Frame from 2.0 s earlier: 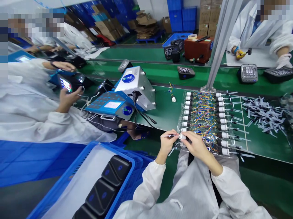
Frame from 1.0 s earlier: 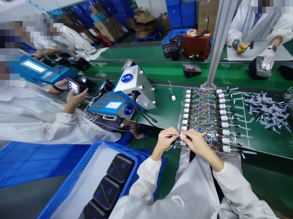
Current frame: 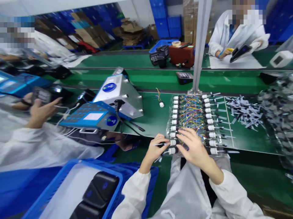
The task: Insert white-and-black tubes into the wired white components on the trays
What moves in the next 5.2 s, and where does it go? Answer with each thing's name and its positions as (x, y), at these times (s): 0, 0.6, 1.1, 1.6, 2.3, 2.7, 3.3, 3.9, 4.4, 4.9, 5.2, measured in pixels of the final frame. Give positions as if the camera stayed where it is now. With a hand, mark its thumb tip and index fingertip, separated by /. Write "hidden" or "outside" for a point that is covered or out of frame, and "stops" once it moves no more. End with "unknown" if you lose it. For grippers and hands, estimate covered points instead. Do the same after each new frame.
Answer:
white-and-black tube: hidden hidden (182, 132) (162, 129) (165, 133) (165, 133) (165, 134) (165, 135) (165, 137) stops
left hand: (170, 143)/(170, 142) (147, 142)/(149, 135) (184, 142)/(185, 125) (165, 128)/(168, 127) (170, 133)/(171, 133) (170, 133)/(171, 133) (171, 134)/(171, 134) (170, 135)/(171, 135) (170, 136)/(171, 136) (168, 138)/(169, 133) (160, 133)/(161, 127)
right hand: (179, 144)/(175, 136) (235, 123)/(237, 125) (181, 144)/(183, 149) (175, 136)/(172, 136) (172, 136)/(171, 130) (172, 136)/(170, 131) (171, 136)/(169, 131) (172, 137)/(168, 132) (172, 137)/(168, 133) (222, 127)/(220, 126) unknown

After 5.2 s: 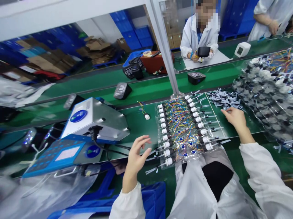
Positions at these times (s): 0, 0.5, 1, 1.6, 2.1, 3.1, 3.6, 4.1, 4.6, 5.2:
white-and-black tube: hidden (212, 118) (145, 134) (152, 138) (153, 138) (154, 139) (152, 141) (152, 142) (154, 141) (156, 141)
left hand: (150, 148)/(150, 140) (153, 150)/(157, 141) (155, 136)/(154, 135) (157, 136)/(156, 136) (158, 136)/(158, 134) (159, 136)/(159, 136) (158, 139)/(158, 138) (158, 140)/(159, 140) (161, 138)/(160, 137) (138, 139)/(141, 133)

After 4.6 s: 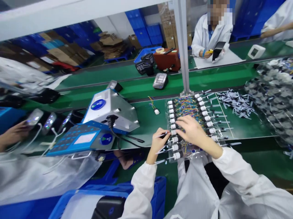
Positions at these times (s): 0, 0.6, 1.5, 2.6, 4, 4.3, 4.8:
white-and-black tube: hidden (242, 106) (160, 124) (164, 125) stops
left hand: (170, 133)/(169, 132) (150, 131)/(152, 126) (166, 122)/(167, 122) (170, 123)/(170, 124) (169, 126)/(169, 125) (170, 127)/(170, 126) (154, 125)/(155, 121)
right hand: (179, 129)/(177, 123) (240, 106)/(240, 106) (175, 127)/(172, 128) (172, 125)/(169, 122) (170, 127)/(168, 123) (217, 107)/(215, 107) (233, 107)/(233, 107)

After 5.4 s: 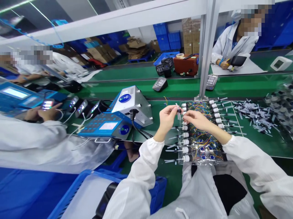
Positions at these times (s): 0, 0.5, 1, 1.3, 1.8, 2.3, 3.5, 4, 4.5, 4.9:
white-and-black tube: (179, 111) (176, 115) (177, 120) (178, 119) (178, 121) (178, 121) stops
white-and-black tube: hidden hidden hidden hidden hidden hidden hidden hidden (243, 117) (199, 107)
left hand: (177, 108)/(179, 108) (180, 115)/(180, 113) (183, 119)/(183, 119) (183, 119)/(183, 119) (183, 120)/(184, 121) (183, 120)/(183, 120) (183, 121)/(183, 120) (181, 121)/(182, 121) (177, 121)/(180, 121) (184, 115)/(187, 103)
right hand: (184, 118)/(184, 120) (185, 123)/(183, 122) (184, 120)/(183, 118) (184, 120)/(183, 118) (184, 122)/(182, 119) (184, 122)/(183, 119) (185, 121)/(184, 119) (188, 118)/(187, 115) (242, 119)/(243, 120) (202, 116)/(202, 117)

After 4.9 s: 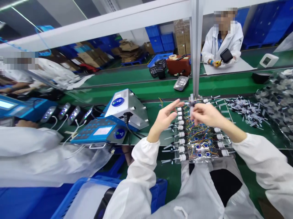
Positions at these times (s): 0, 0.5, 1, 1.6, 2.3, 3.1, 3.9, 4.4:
white-and-black tube: (191, 106) (171, 108) (172, 114) (172, 115) (172, 116) (171, 116) stops
left hand: (177, 114)/(179, 103) (169, 106)/(168, 106) (175, 112)/(175, 111) (176, 114)/(176, 114) (177, 115)/(177, 115) (176, 114)/(176, 113) (177, 116)/(178, 115) (176, 118)/(176, 117)
right hand: (194, 114)/(195, 115) (179, 116)/(178, 117) (180, 115)/(177, 113) (179, 113)/(177, 111) (179, 114)/(177, 113) (179, 115)/(177, 113) (179, 115)/(176, 114) (188, 105)/(185, 102)

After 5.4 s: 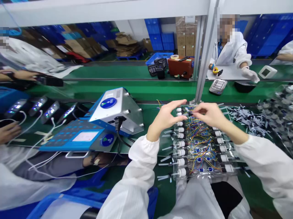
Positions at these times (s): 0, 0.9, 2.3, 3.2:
white-and-black tube: (189, 111) (172, 114) (173, 117) (172, 117)
left hand: (185, 117)/(185, 103) (177, 114)/(176, 112) (178, 116)/(178, 117) (178, 117)/(178, 117)
right hand: (194, 113)/(195, 113) (180, 119)/(179, 119) (179, 118)/(177, 115) (179, 118)/(177, 115)

